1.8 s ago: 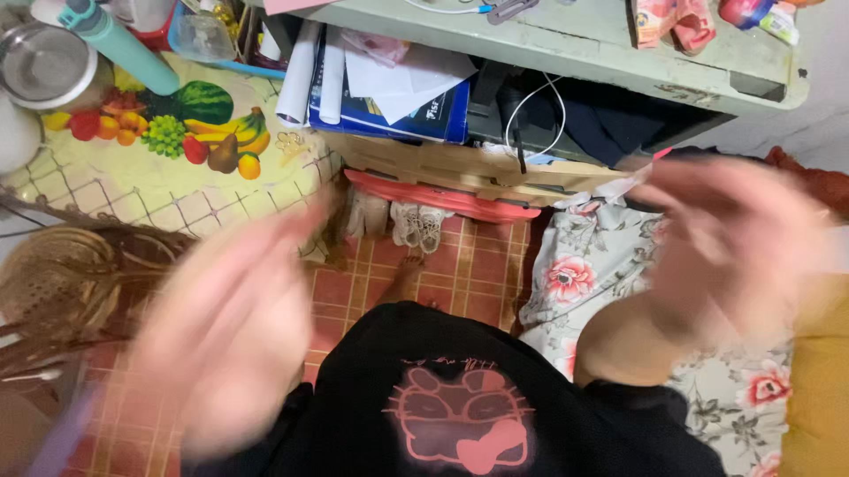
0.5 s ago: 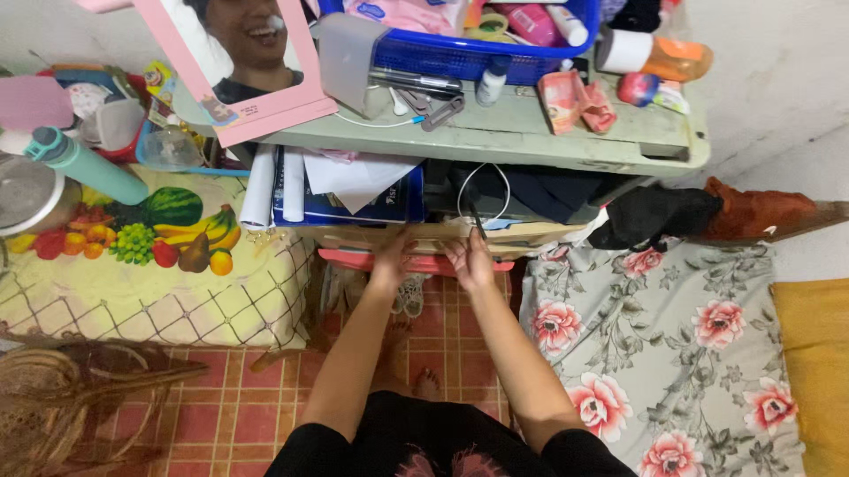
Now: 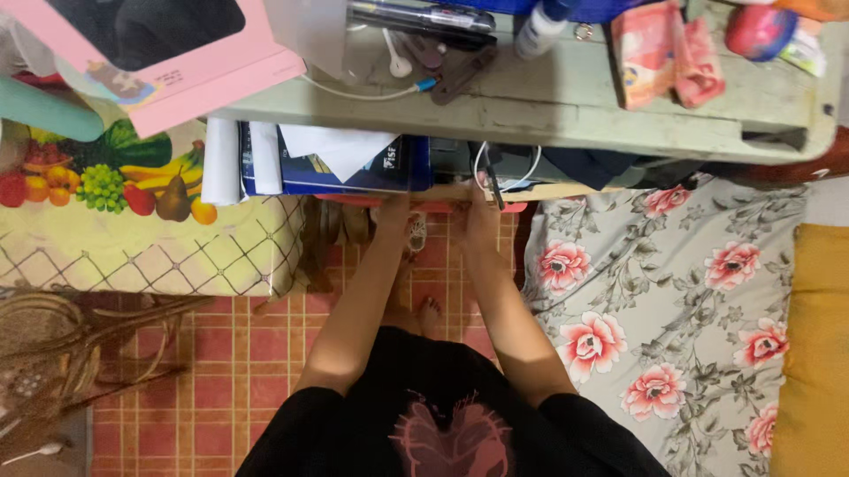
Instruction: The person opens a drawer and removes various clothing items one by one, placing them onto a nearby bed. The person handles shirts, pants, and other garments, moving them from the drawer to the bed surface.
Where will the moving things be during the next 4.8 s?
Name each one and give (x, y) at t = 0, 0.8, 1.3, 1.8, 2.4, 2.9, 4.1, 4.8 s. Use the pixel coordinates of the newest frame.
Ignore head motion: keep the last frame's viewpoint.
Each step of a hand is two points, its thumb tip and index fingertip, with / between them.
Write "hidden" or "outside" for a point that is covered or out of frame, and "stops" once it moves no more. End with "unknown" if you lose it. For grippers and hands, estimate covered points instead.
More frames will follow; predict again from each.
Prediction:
beige plastic drawer: (438, 193) (446, 190) (437, 233) (449, 229) (445, 219) (451, 229) (448, 198) (444, 199)
left hand: (405, 189)/(409, 195) (410, 187)/(414, 188) (409, 251)/(404, 242) (415, 243)/(418, 244) (416, 226)/(432, 244) (420, 221)/(424, 226) (415, 207)/(421, 207) (417, 210)/(428, 217)
right hand: (478, 185)/(471, 187) (476, 188)/(475, 182) (469, 258)/(471, 250) (475, 252)/(479, 243) (473, 242)/(473, 239) (481, 253)/(480, 241) (475, 227)/(473, 230) (471, 226)/(471, 217)

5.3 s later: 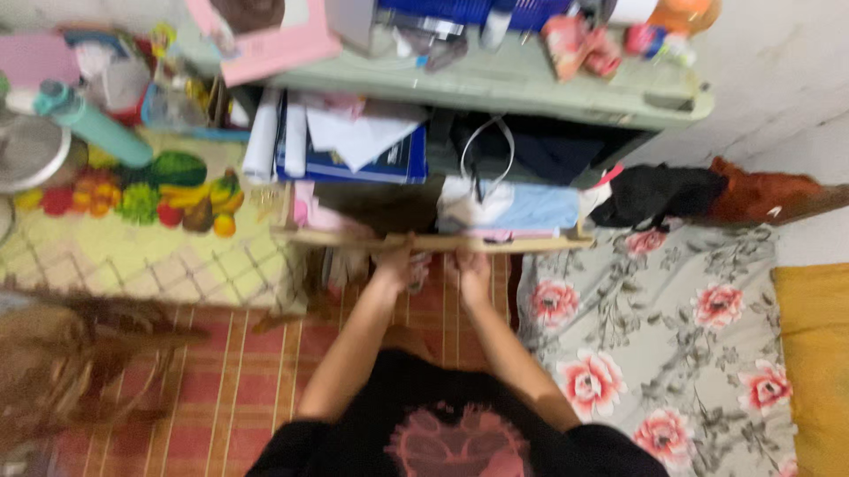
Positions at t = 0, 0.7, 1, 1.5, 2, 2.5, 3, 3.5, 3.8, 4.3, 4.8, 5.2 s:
beige plastic drawer: (435, 221) (423, 235) (418, 239) (394, 230) (400, 227) (409, 216) (418, 209) (407, 223) stops
light blue and white clothes: (508, 207) (508, 207) (508, 207) (508, 207) (508, 207) (508, 207) (508, 207) (508, 207) (508, 207) (508, 207) (508, 207) (476, 209)
left hand: (410, 236)/(418, 241) (406, 245)/(414, 257) (405, 249)/(408, 263) (397, 248)/(405, 255) (396, 244)/(407, 255) (419, 253)/(422, 256) (440, 233)/(441, 226) (444, 241)/(442, 232) (408, 194)/(442, 184) (370, 175)/(414, 159) (405, 251)/(400, 237) (405, 258)/(398, 239)
right hand: (462, 250)/(459, 244) (452, 255)/(449, 256) (450, 255)/(449, 257) (422, 249)/(396, 263) (416, 246)/(392, 258) (434, 241)/(412, 250) (471, 243)/(451, 238) (465, 231)/(443, 228) (510, 200)/(462, 185) (545, 181)/(499, 163) (477, 255)/(479, 242) (504, 210)/(527, 213)

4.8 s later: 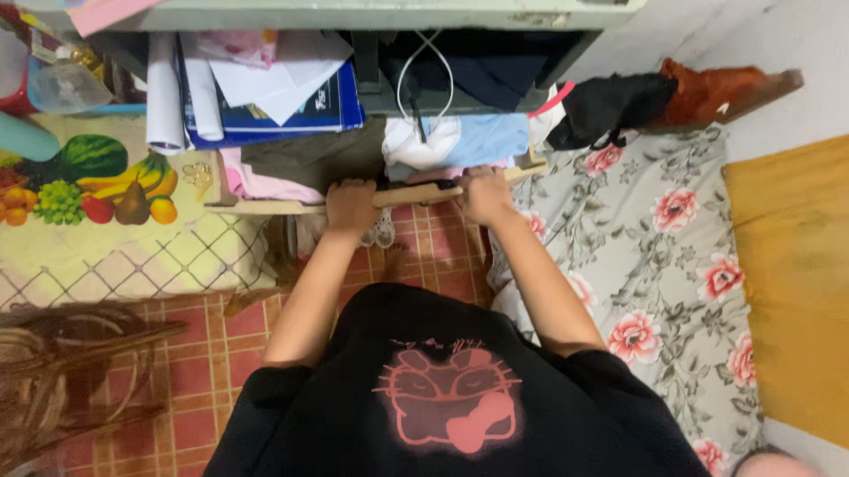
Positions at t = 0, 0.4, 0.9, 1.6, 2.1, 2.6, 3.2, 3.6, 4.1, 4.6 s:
light blue and white clothes: (456, 142) (449, 146) (460, 154) (458, 150) (459, 151) (512, 234) (635, 234) (609, 231) (599, 211) (599, 211)
left hand: (380, 209)/(370, 194) (381, 216)/(369, 197) (449, 209)/(450, 163) (449, 187)/(444, 156) (437, 180)/(441, 161) (463, 307)/(482, 281) (447, 261)/(452, 247) (429, 235)/(432, 225) (426, 218)/(428, 201) (417, 227)/(411, 204)
right hand: (459, 198)/(458, 183) (481, 140)/(506, 139) (474, 167)/(479, 173) (493, 157)/(492, 155) (467, 163)/(472, 150) (527, 283)/(522, 276) (621, 260)/(638, 250) (652, 255)/(685, 261) (466, 160)/(504, 138) (473, 159)/(475, 160)

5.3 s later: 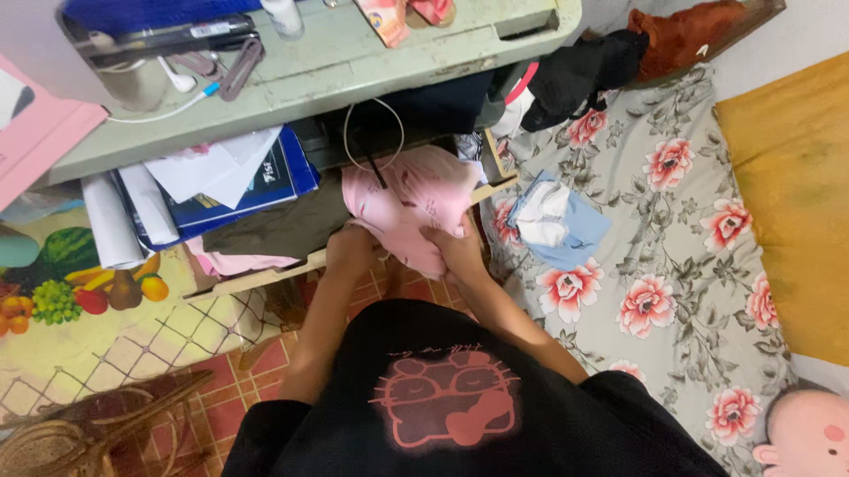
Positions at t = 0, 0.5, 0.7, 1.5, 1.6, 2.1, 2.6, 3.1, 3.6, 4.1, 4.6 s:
light pink printed garment: (409, 205) (408, 176) (412, 181) (388, 207) (391, 216) (411, 227) (488, 259) (772, 244) (801, 253) (826, 262) (848, 269)
navy blue pants: hidden hidden hidden hidden hidden (347, 173) (376, 214) (513, 174) (594, 154) (617, 159) (650, 224)
tan garment: hidden hidden hidden hidden hidden hidden hidden (405, 199) (402, 195) (387, 195) (384, 190)
left hand: (384, 255)/(372, 243) (418, 212)/(404, 167) (432, 201)/(417, 158) (386, 209)/(386, 195) (389, 214)/(387, 202) (421, 249)/(416, 226) (389, 229)/(378, 190) (395, 210)/(371, 157) (393, 223)/(380, 166) (440, 227)/(428, 161) (547, 186)/(549, 151)
right hand: (423, 229)/(432, 205) (435, 144)/(418, 152) (433, 161)/(420, 163) (422, 226)/(413, 213) (425, 230)/(415, 213) (468, 261)/(457, 237) (537, 260)/(533, 238) (659, 245)/(662, 223) (734, 145)/(740, 119) (823, 156)/(835, 127) outside

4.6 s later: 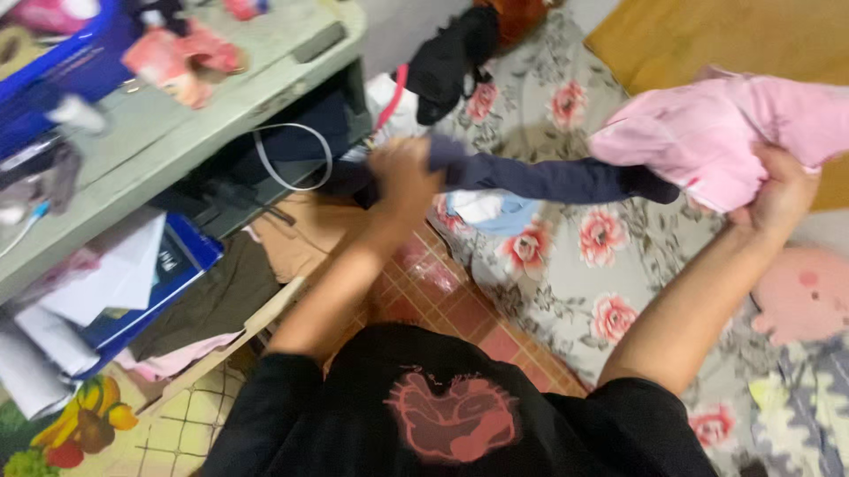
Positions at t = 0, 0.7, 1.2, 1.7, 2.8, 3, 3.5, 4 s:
light pink printed garment: (723, 135) (539, 162) (500, 193) (500, 193) (500, 193) (500, 193) (500, 193) hidden
navy blue pants: (511, 175) (507, 186) (399, 197) stops
tan garment: (302, 236) (302, 236) (325, 228) (346, 248) (497, 195) stops
light green and black clothes: hidden hidden hidden (303, 200) (319, 213) (301, 213) (319, 213) (531, 182)
left hand: (446, 168)/(432, 137) (467, 199)/(486, 141) (336, 252)/(342, 225) (407, 270)/(419, 244) (326, 247)/(323, 241) (305, 258)/(294, 246) (286, 257)/(265, 232) (277, 269)/(266, 254)
right hand: (762, 144)/(784, 109) (555, 155)/(586, 138) (334, 201)/(334, 190) (365, 219)/(343, 209) (336, 226)/(311, 173) (327, 216)/(312, 168) (379, 217)/(360, 181) (620, 196)/(605, 171)

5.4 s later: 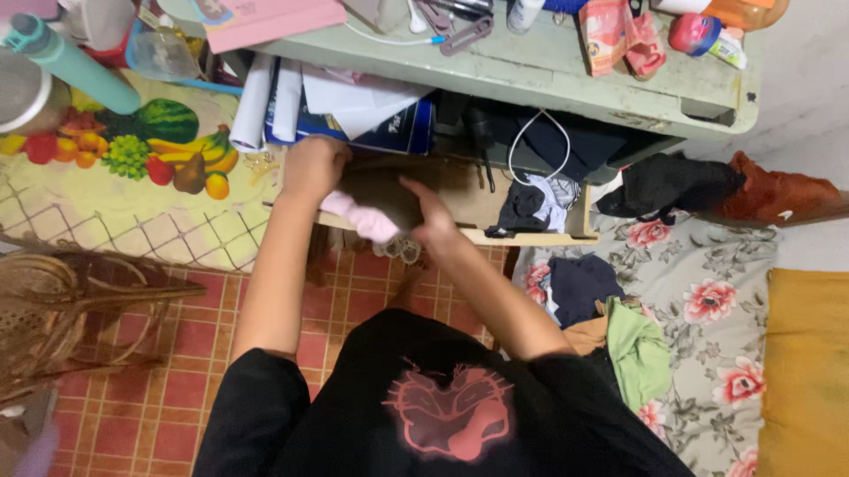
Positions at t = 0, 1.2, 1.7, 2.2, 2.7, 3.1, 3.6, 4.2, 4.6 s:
olive and pale pink clothes: (371, 201) (608, 354) (621, 335) (621, 335) (621, 335) (621, 335) (621, 335) (621, 335) hidden
pink striped garment: hidden (446, 203) (528, 282) (617, 379) hidden hidden hidden (626, 412) hidden
bright pink garment: hidden (348, 181) (348, 181) (332, 178) (338, 180) (299, 300) (219, 319) (498, 273) (632, 374)
white garment with red trim: hidden (428, 183) (428, 183) (428, 183) (400, 195) (344, 175) (302, 195) (519, 338) (622, 438)
left hand: (340, 155)/(345, 156) (385, 213)/(393, 193) (469, 261)/(467, 240) (374, 188)/(355, 154) (308, 208)/(340, 177) (248, 315)/(300, 276) (197, 330)/(206, 286) (450, 344)/(482, 303) (454, 242)/(446, 223)
right hand: (403, 180)/(394, 189) (606, 373)/(657, 363) (554, 305)/(570, 276) (646, 358)/(684, 344) (406, 204)/(414, 175) (365, 185)/(383, 156) (346, 219)/(342, 193) (510, 288)/(504, 280) (641, 400)/(656, 402)

